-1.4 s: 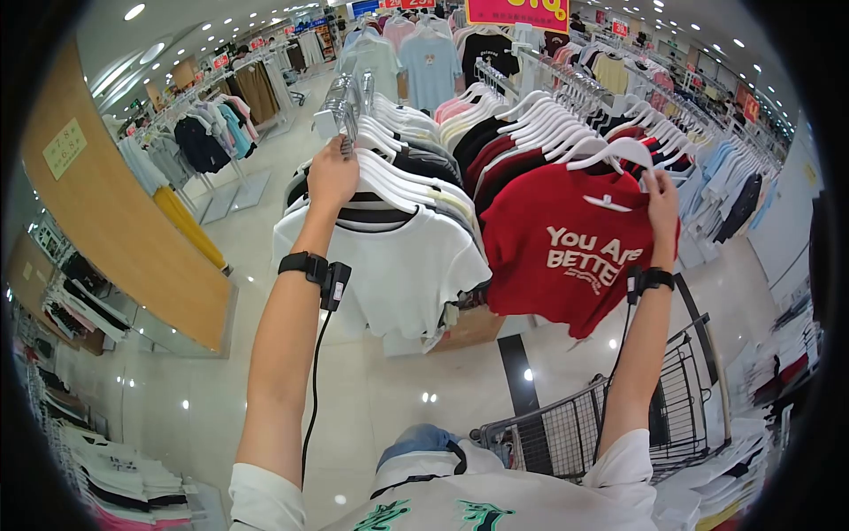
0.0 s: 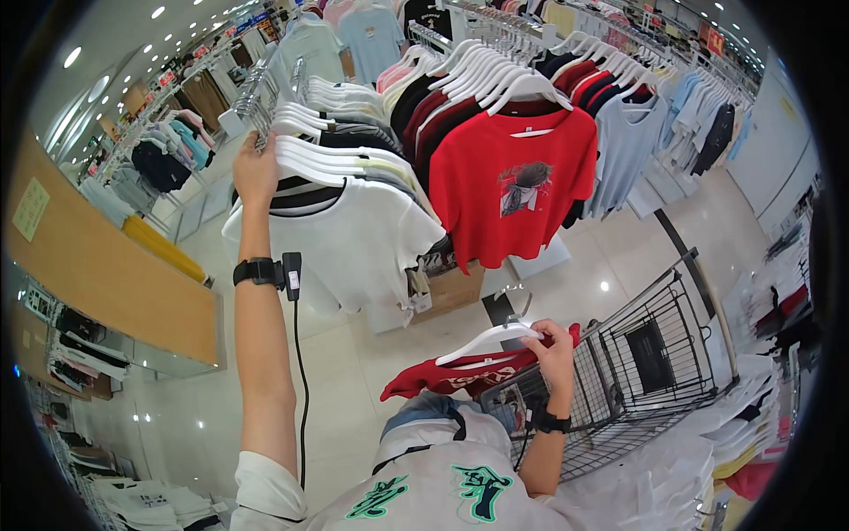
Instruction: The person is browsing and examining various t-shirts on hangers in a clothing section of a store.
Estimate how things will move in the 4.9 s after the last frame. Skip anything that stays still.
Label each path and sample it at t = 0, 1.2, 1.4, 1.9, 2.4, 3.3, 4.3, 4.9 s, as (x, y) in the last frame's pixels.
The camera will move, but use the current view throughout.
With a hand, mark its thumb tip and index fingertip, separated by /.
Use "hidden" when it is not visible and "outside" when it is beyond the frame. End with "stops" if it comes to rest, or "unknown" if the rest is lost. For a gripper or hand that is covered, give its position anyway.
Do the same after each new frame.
red "You Are Better" t-shirt on white hanger: (480, 372) (405, 342) (394, 364) (400, 384) (391, 378) (423, 352) (479, 307) (543, 308)
left hand: (271, 129)/(254, 129) (376, 341)/(366, 334) (391, 345)/(375, 338) (376, 358)/(361, 355) (370, 360)/(358, 352) (370, 341)/(369, 338) (434, 284)/(432, 282) (498, 292)/(493, 290)
right hand: (522, 339)/(531, 330) (434, 307)/(444, 300) (405, 335)/(412, 326) (459, 343)/(456, 330) (428, 350)/(432, 342) (473, 339)/(479, 336) (528, 305)/(527, 310) (582, 294)/(578, 297)

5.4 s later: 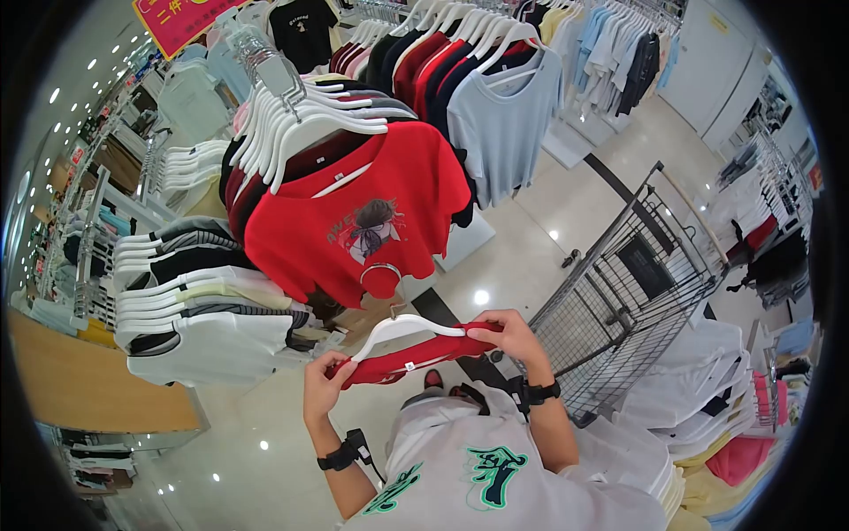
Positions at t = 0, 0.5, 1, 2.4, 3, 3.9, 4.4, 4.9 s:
red "You Are Better" t-shirt on white hanger: (411, 357) (415, 340) (421, 345) (381, 347) (416, 329) (418, 311) (412, 323) (412, 330)
left hand: (353, 359)/(350, 361) (362, 327)/(354, 327) (367, 346)/(362, 346) (335, 338)/(331, 338) (365, 320)/(359, 315) (345, 316)/(343, 310) (335, 312)/(335, 308) (356, 321)/(355, 319)
right hand: (469, 330)/(468, 328) (468, 317)/(469, 318) (471, 323)/(470, 324) (434, 317)/(437, 315) (467, 309)/(467, 309) (489, 287)/(487, 282) (489, 304)/(484, 305) (476, 308)/(474, 305)

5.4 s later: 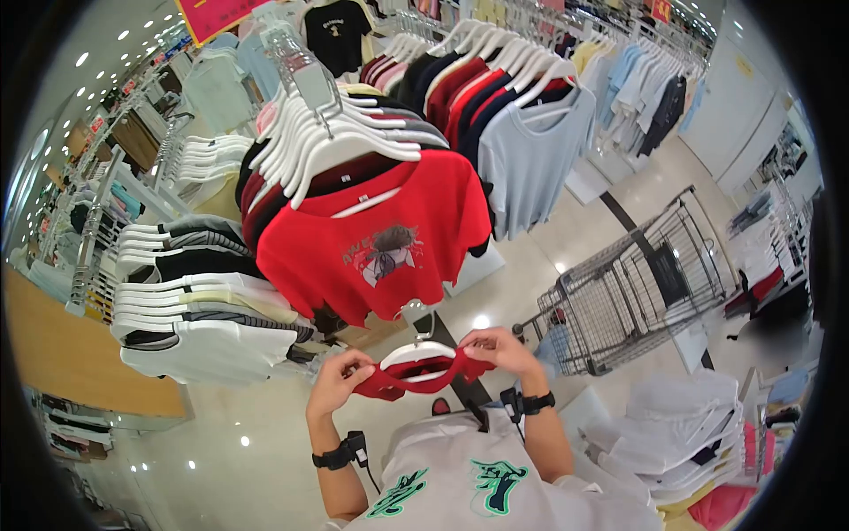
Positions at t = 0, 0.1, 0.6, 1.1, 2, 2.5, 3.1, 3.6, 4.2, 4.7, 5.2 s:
red "You Are Better" t-shirt on white hanger: (418, 374) (412, 372) (399, 362) (391, 358) (421, 367) (415, 360) (420, 361) (406, 361) (406, 365) (415, 365) (410, 353)
left hand: (372, 365)/(371, 361) (365, 367)/(363, 364) (334, 365)/(330, 364) (330, 361)/(325, 361) (374, 362)/(369, 360) (376, 368)/(371, 365) (382, 354)/(371, 338) (377, 347)/(367, 337) (384, 347)/(379, 337) (385, 356)/(379, 339) (354, 352)/(348, 347)
right hand: (466, 349)/(461, 347) (457, 349)/(452, 347) (474, 331)/(469, 327) (467, 319)/(459, 315) (486, 320)/(481, 309) (476, 316)/(475, 324) (467, 317)/(478, 327) (453, 324)/(464, 329) (453, 353)/(460, 347) (444, 357)/(451, 350) (466, 340)/(468, 336)

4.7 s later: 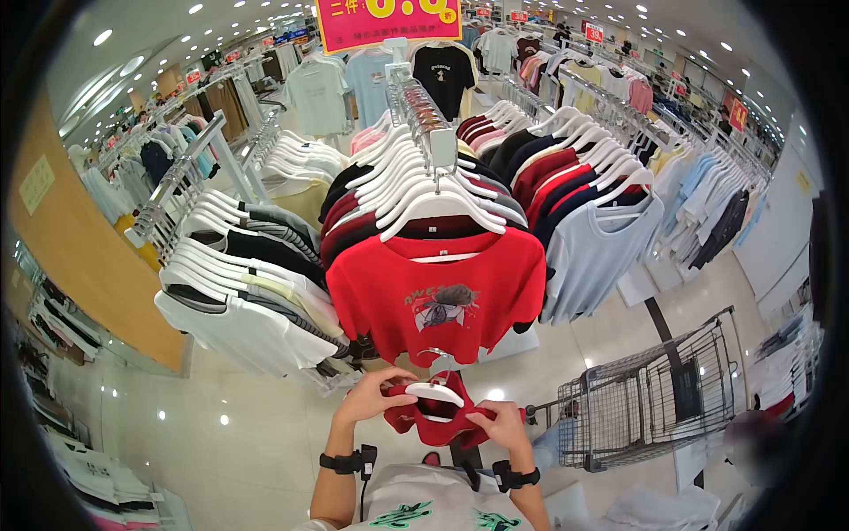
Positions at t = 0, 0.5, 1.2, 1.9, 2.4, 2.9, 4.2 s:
red "You Are Better" t-shirt on white hanger: (438, 412) (437, 400) (441, 373) (437, 307) (440, 302) (441, 296) (429, 313)
left hand: (417, 395)/(415, 378) (387, 383)/(383, 377) (375, 350)/(368, 340) (411, 265)/(392, 264) (409, 241)/(399, 250) (410, 241)/(398, 250) (451, 190)/(450, 161)
right hand: (466, 412)/(473, 409) (490, 404)/(493, 400) (482, 318)/(489, 315) (450, 222)/(459, 214) (448, 210)/(474, 222) (446, 208)/(475, 217) (438, 233)/(453, 223)

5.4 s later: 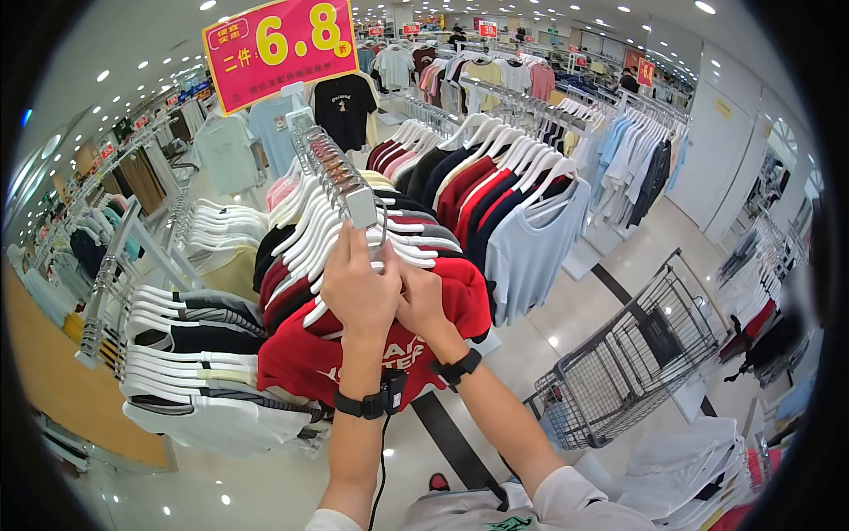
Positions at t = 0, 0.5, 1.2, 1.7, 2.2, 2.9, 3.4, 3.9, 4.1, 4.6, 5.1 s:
red "You Are Better" t-shirt on white hanger: (371, 342) (395, 334) (386, 343) (393, 345) stops
light blue t-shirt on white hanger: (536, 247) (536, 247) (542, 240) (553, 274) (514, 370) (511, 394) (469, 429) (451, 449) (437, 458) (446, 447) (434, 444)
left hand: (385, 244)/(358, 223) (382, 239)/(364, 209) (392, 241)/(357, 215) (386, 244)/(356, 217) (389, 245)/(364, 216) (388, 241)/(366, 218) (387, 272)/(350, 247) (398, 468)/(399, 457) (382, 461)/(382, 453) (424, 454)/(411, 449) (383, 457)/(380, 449)
right hand: (380, 279)/(381, 256) (540, 237)/(543, 231) (566, 170)/(569, 167) (605, 207)/(607, 202) (566, 337)/(571, 335) (556, 368)/(560, 359) (501, 412)/(513, 406) (446, 438)/(457, 431) (432, 438)/(441, 431) (447, 441)/(456, 435) (460, 433)/(462, 427)

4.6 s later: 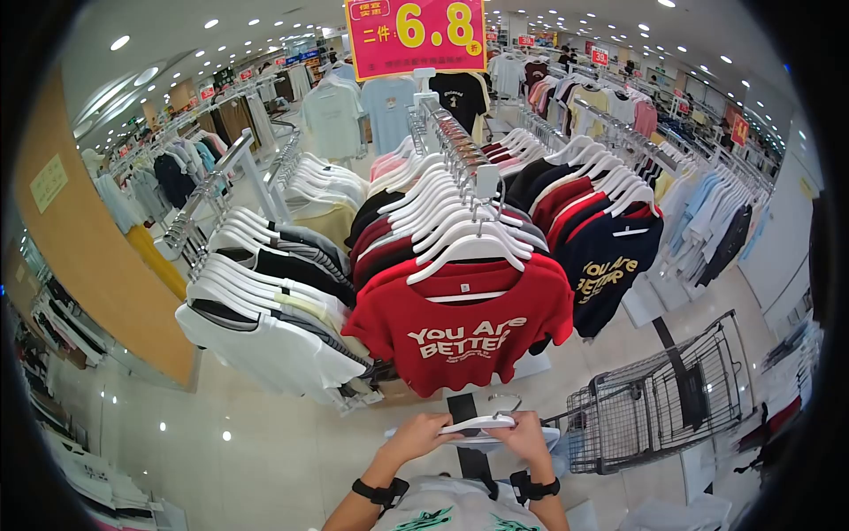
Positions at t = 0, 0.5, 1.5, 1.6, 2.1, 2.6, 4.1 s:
light blue t-shirt on white hanger: (478, 437) (469, 430) (473, 441) (476, 440) (487, 455) (481, 479) (526, 452)
left hand: (460, 433)/(449, 425) (421, 424)/(420, 416) (447, 433)/(443, 426) (450, 433)/(447, 427) (463, 440)/(461, 433) (459, 458)/(464, 450) (496, 442)/(481, 437)
right hand: (486, 427)/(494, 425) (499, 423)/(502, 419) (497, 437)/(497, 432) (498, 439)/(499, 434) (508, 456)/(512, 454) (503, 480)/(506, 482) (559, 455)/(557, 448)

